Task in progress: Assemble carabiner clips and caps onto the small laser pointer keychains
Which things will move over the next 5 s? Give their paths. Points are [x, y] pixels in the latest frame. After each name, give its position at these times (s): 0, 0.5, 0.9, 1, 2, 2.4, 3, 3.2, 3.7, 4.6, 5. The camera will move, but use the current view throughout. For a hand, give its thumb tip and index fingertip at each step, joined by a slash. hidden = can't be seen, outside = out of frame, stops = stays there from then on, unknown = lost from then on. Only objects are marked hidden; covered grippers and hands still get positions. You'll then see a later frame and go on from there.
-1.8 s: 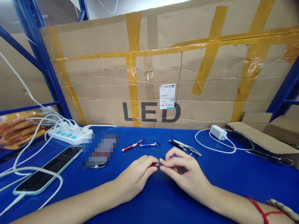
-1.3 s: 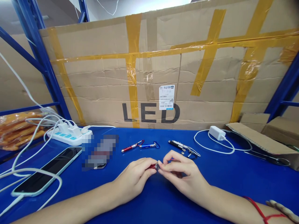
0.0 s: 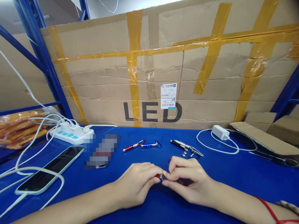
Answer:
red laser pointer: [158, 177] [158, 176] [159, 177] [159, 177] [153, 163] [153, 163] [153, 162] [154, 163] [157, 169] [156, 167] [153, 162]
red carabiner clip: hidden hidden hidden hidden [174, 164] [177, 163] [166, 160] [165, 161] [167, 167] [165, 168] [162, 161]
left hand: [158, 177]/[166, 180] [159, 177]/[165, 181] [159, 178]/[164, 183] [159, 178]/[163, 183] [156, 164]/[161, 166] [156, 164]/[161, 167] [156, 163]/[160, 168] [157, 164]/[159, 171] [159, 169]/[162, 179] [160, 168]/[164, 179] [156, 162]/[159, 172]
right hand: [165, 181]/[168, 185] [160, 180]/[167, 184] [160, 181]/[170, 185] [160, 182]/[170, 185] [167, 173]/[166, 161] [181, 164]/[181, 169] [169, 165]/[165, 165] [169, 165]/[165, 165] [167, 170]/[162, 169] [164, 171]/[164, 176] [167, 166]/[161, 152]

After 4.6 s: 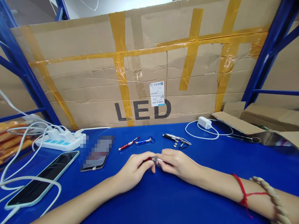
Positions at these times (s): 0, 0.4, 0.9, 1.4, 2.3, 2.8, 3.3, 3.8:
red laser pointer: [150, 159] [148, 155] [151, 164] [152, 171] [152, 167] [153, 164] [160, 183] [156, 169]
red carabiner clip: [159, 160] [156, 154] stops
left hand: [154, 159]/[159, 168] [150, 155]/[153, 163] [153, 163]/[159, 168] [152, 173]/[154, 173] [153, 170]/[159, 165] [154, 167]/[158, 166] [159, 182]/[159, 187] [156, 169]/[161, 171]
right hand: [158, 161]/[158, 166] [160, 157]/[154, 146] [157, 164]/[156, 163] [156, 168]/[160, 175] [151, 169]/[162, 172] [154, 164]/[160, 163] [163, 190]/[171, 183] [155, 171]/[166, 172]

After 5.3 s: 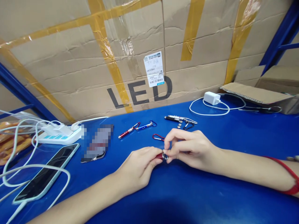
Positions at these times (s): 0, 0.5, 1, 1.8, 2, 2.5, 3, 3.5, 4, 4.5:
red laser pointer: [160, 156] [160, 155] [158, 152] [157, 151] [157, 154] [158, 158] [159, 155] [155, 151] [154, 150] [157, 154]
left hand: [159, 157]/[167, 161] [158, 157]/[164, 154] [158, 153]/[167, 152] [158, 151]/[165, 153] [158, 155]/[166, 157] [159, 158]/[160, 162] [158, 156]/[162, 159] [157, 152]/[164, 149] [157, 151]/[164, 147] [159, 157]/[168, 144]
right hand: [169, 152]/[172, 159] [161, 157]/[172, 161] [161, 155]/[169, 156] [169, 146]/[168, 152] [169, 150]/[170, 156] [167, 156]/[171, 161] [162, 154]/[171, 159] [160, 153]/[168, 153] [161, 153]/[166, 148] [163, 156]/[170, 159]

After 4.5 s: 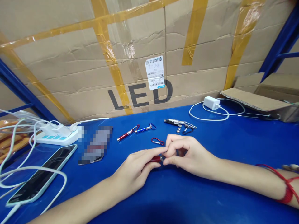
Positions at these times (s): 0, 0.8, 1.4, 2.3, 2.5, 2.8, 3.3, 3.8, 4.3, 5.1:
red laser pointer: [156, 159] [157, 158] [156, 156] [158, 164] [157, 161] [156, 158] [152, 154] [157, 164] [155, 157] [157, 165]
left hand: [157, 162]/[167, 149] [157, 159]/[163, 162] [157, 158]/[164, 161] [159, 164]/[165, 170] [158, 163]/[166, 165] [158, 161]/[165, 161] [156, 155]/[162, 154] [159, 165]/[171, 164] [157, 157]/[166, 160] [159, 167]/[165, 171]
right hand: [161, 161]/[169, 164] [155, 158]/[170, 163] [166, 156]/[160, 154] [163, 164]/[168, 168] [162, 162]/[168, 165] [160, 161]/[168, 163] [158, 155]/[167, 156] [161, 171]/[171, 162] [169, 154]/[166, 155] [165, 165]/[174, 169]

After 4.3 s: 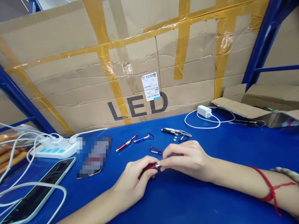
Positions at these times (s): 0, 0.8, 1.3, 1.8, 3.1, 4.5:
red laser pointer: [152, 166] [155, 175] [152, 169] [152, 166] [146, 156] [154, 171]
left hand: [155, 167]/[163, 170] [157, 176]/[162, 180] [155, 170]/[154, 176] [156, 168]/[164, 163] [148, 156]/[154, 156] [155, 173]/[164, 164]
right hand: [165, 163]/[162, 164] [162, 174]/[171, 178] [154, 171]/[168, 171] [154, 169]/[166, 168] [158, 160]/[154, 151] [158, 169]/[165, 176]

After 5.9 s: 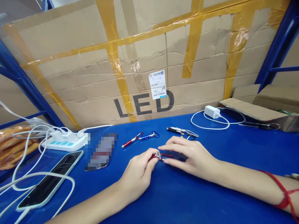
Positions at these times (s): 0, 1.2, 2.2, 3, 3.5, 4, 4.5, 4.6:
red laser pointer: [154, 156] [160, 164] [162, 165] [161, 164] [158, 160] [152, 150] [151, 154] [152, 154]
left hand: [156, 156]/[159, 162] [161, 166]/[168, 167] [159, 166]/[168, 169] [160, 167]/[166, 166] [158, 161]/[166, 158] [151, 151]/[158, 148] [152, 154]/[160, 155] [152, 155]/[160, 155]
right hand: [166, 159]/[159, 150] [168, 168]/[168, 168] [167, 163]/[168, 169] [159, 169]/[171, 169] [159, 160]/[170, 164] [167, 163]/[165, 160] [163, 158]/[161, 158] [162, 158]/[160, 159]

